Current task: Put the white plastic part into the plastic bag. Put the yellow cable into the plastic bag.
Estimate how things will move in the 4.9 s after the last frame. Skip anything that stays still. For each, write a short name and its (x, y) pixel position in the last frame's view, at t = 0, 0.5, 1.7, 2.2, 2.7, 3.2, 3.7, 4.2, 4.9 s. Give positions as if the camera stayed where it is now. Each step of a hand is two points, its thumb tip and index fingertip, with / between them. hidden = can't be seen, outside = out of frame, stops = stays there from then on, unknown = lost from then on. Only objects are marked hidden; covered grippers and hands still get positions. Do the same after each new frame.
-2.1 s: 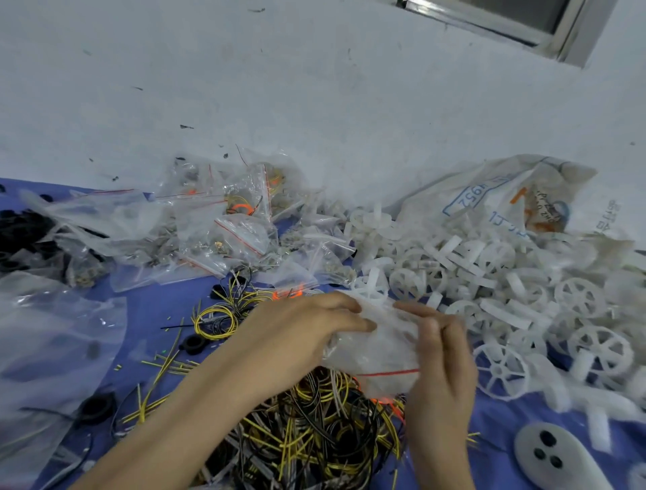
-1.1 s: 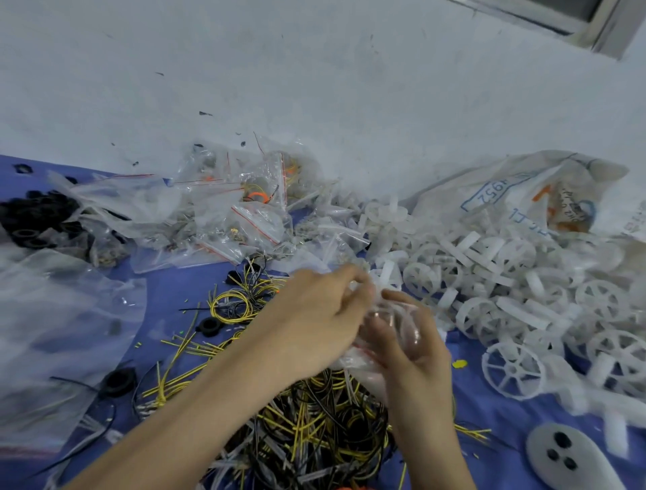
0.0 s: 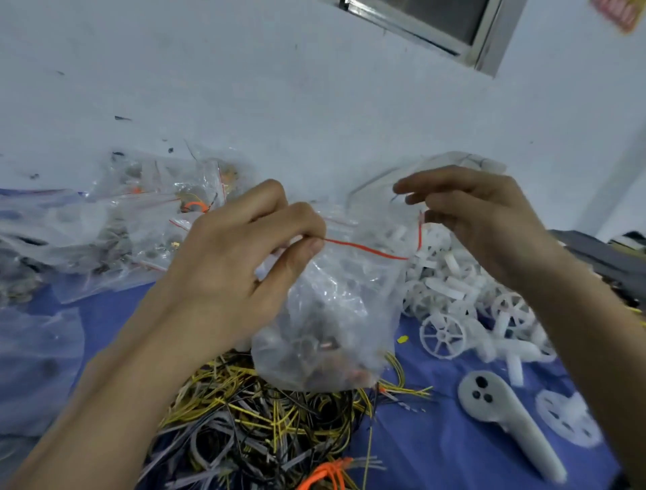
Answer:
clear zip bag with red seal: (333, 303) (323, 309) (356, 333) (366, 315) (359, 316) (332, 330) (269, 309) (274, 312) (256, 308)
white plastic spoked wheel: (442, 335) (440, 334) (405, 282) (354, 345) (350, 345) (343, 358) (266, 375) (259, 374) (245, 373)
white plastic spoked wheel: (479, 340) (479, 340) (479, 340) (467, 346) (459, 256) (419, 269) (267, 321) (269, 326) (243, 321)
left hand: (315, 229)/(314, 243) (315, 234)/(316, 244) (380, 285)/(382, 298) (371, 266)/(374, 281) (364, 261)/(367, 273) (344, 240)/(352, 252) (247, 169)/(267, 186) (256, 185)/(272, 194) (233, 176)/(244, 181)
right hand: (423, 198)/(400, 188) (435, 323)/(453, 298) (388, 232)/(377, 258) (465, 327)/(479, 331) (449, 232)/(461, 249) (367, 262)/(370, 262) (393, 309)/(391, 317) (390, 334)/(361, 333) (321, 318)/(328, 323)

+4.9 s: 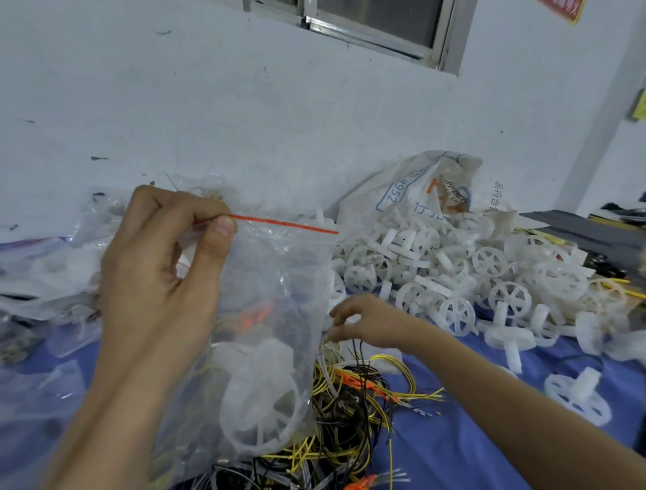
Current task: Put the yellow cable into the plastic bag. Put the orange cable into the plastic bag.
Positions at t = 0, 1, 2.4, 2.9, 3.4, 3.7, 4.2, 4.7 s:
clear zip bag with red seal: (260, 343) (272, 352) (226, 352) (254, 371) (250, 357) (252, 363) (251, 377) (254, 386)
white plastic spoked wheel: (259, 414) (274, 411) (242, 423) (250, 435) (265, 440) (266, 443) (258, 454) (255, 456)
white plastic spoked wheel: (254, 372) (249, 381) (187, 411) (223, 404) outside outside outside outside
coiled white cable: hidden (290, 305) (218, 342) (235, 357) (254, 374) (245, 378) (248, 389) (250, 395)
coiled yellow cable: hidden hidden (378, 263) (339, 290) (248, 352) (245, 357) (251, 364) (252, 368)
coiled orange cable: (358, 485) (358, 485) (358, 485) (358, 485) (358, 485) outside outside (314, 256)
left hand: (221, 217)/(232, 219) (269, 223)/(279, 236) (186, 222)/(198, 230) (268, 237)/(287, 254) (227, 225)/(239, 233) (223, 229)/(234, 241) (245, 237)/(255, 251) (261, 240)/(276, 250)
right hand: (323, 335)/(332, 338) (291, 284)/(296, 304) (381, 249)/(375, 248) unknown

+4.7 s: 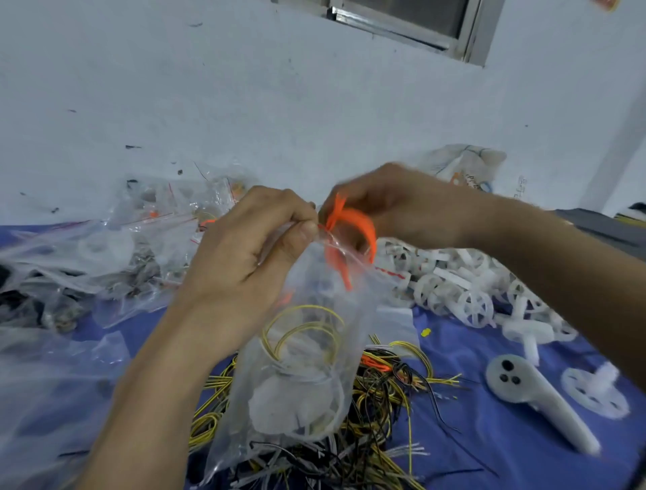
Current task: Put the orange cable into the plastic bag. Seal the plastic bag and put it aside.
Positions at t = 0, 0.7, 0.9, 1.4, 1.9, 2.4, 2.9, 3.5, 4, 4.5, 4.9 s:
clear zip bag with red seal: (303, 349) (293, 338) (311, 302) (324, 309) (330, 314) (345, 325) (346, 327) (345, 330) (335, 326) (334, 321) (332, 320)
white plastic spoked wheel: (306, 406) (298, 406) (320, 372) (332, 373) (338, 373) (337, 380) stops
white plastic spoked wheel: (283, 404) (274, 402) (298, 371) (308, 373) (312, 376) (317, 384) (318, 385) (318, 388) (311, 387) stops
coiled white cable: (300, 356) (285, 347) (304, 327) (319, 337) (325, 342) (333, 352) (336, 353) (333, 358) (324, 357) stops
coiled yellow cable: (301, 333) (288, 335) (307, 312) (321, 322) (328, 327) (338, 337) (338, 339) (339, 342) (330, 339) (327, 336) (325, 336)
coiled orange cable: (350, 239) (306, 341) (326, 305) (335, 312) (342, 316) (351, 327) (350, 328) (351, 333) (343, 331) stops
left hand: (311, 221)/(322, 230) (258, 234)/(257, 226) (243, 221)/(245, 169) (263, 254)/(269, 233) (292, 244)/(282, 245) (330, 259)/(331, 262) (334, 258)/(329, 271) (345, 258)/(336, 272) (320, 254)/(310, 268) (311, 253)/(295, 269) (303, 250)/(289, 267)
right hand: (334, 235)/(325, 236) (381, 252)/(380, 253) (398, 210)/(394, 203) (407, 226)/(403, 224) (390, 242)/(374, 225) (331, 261)/(326, 259) (336, 262)/(338, 261) (344, 265)/(347, 261) (358, 256)/(366, 252) (377, 248)/(384, 246) (391, 246)/(402, 245)

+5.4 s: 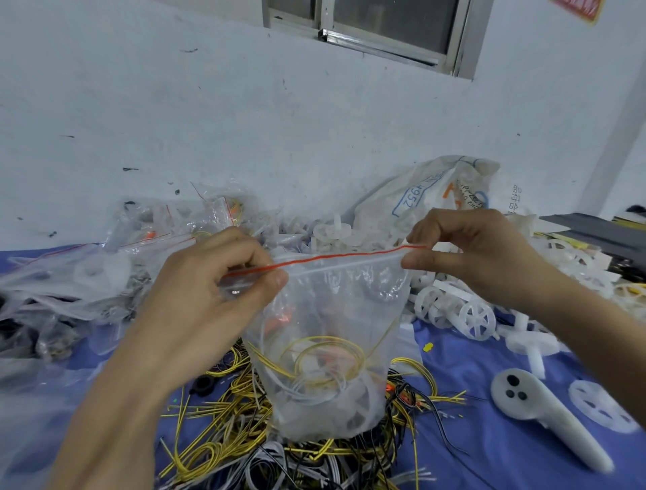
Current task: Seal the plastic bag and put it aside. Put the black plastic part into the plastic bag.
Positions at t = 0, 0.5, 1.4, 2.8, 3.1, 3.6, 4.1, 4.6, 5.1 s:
clear zip bag with red seal: (328, 346) (342, 351) (337, 364) (208, 206) stops
coiled white cable: (319, 382) (328, 386) (317, 400) hidden hidden hidden hidden hidden hidden
coiled yellow cable: (321, 361) (332, 363) (325, 376) hidden hidden hidden hidden hidden hidden
coiled orange cable: (338, 357) (346, 358) (337, 372) hidden hidden hidden hidden hidden hidden
clear zip bag with red seal: (42, 422) (42, 422) (42, 422) (42, 422) outside (174, 310) (287, 285) (283, 320) (284, 330)
black plastic ring: (203, 385) (203, 385) (203, 385) (203, 385) (203, 385) (203, 385) (203, 385) (196, 367) (265, 308)
left hand: (290, 275)/(273, 289) (316, 284)/(289, 296) (335, 296)/(324, 309) (9, 448)/outside outside/(12, 349) (194, 250)/(153, 216) (140, 291)/(126, 280) (202, 362)/(198, 363) (271, 303)/(270, 309)
right hand: (406, 261)/(417, 260) (379, 266)/(384, 273) (367, 302)/(371, 301) (265, 283)/(242, 271) (172, 362)/(160, 339) (214, 303)/(218, 306) (312, 230)/(314, 237) (259, 280)/(264, 290) (275, 271)/(263, 278)

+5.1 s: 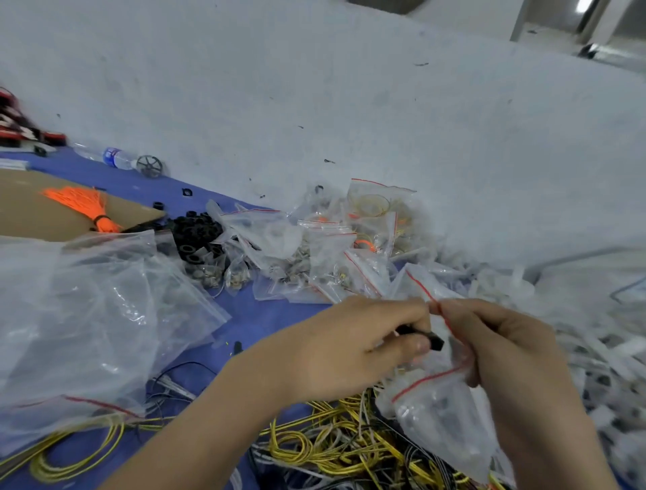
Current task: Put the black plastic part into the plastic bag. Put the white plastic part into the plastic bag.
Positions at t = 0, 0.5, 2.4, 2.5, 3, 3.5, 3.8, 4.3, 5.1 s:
clear zip bag with red seal: (439, 379) (447, 389) hidden hidden (525, 421) (443, 435) (433, 434) (469, 449) (502, 387)
white plastic spoked wheel: hidden hidden hidden (641, 459) outside (623, 400) (552, 307) (429, 368) (420, 395)
left hand: (427, 336)/(422, 341) (365, 265)/(368, 284) unknown
right hand: (442, 302)/(427, 303) (448, 322)/(442, 336) (620, 402)/(621, 397) unknown

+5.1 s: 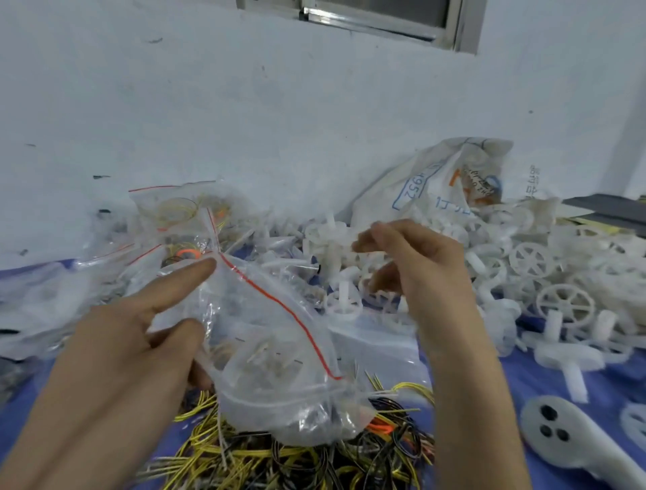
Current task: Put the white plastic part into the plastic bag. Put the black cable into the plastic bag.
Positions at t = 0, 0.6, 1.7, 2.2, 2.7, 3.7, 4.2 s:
clear zip bag with red seal: (278, 354) (274, 362) (261, 344) (220, 353) (186, 360) (192, 371) (198, 373)
white plastic spoked wheel: (273, 379) (272, 384) (277, 370) (224, 399) (168, 429) (171, 432) (177, 435)
coiled dark gray cable: hidden hidden hidden hidden (369, 334) (208, 364) (210, 367)
left hand: (206, 312)/(216, 268) (200, 322)/(232, 262) (228, 327)/(256, 252) unknown
right hand: (369, 229)/(359, 239) (399, 319)/(402, 312) (249, 296)/(212, 270) (350, 381)/(347, 373) (370, 327)/(372, 335) (255, 282)/(239, 296) (314, 356)/(318, 365)

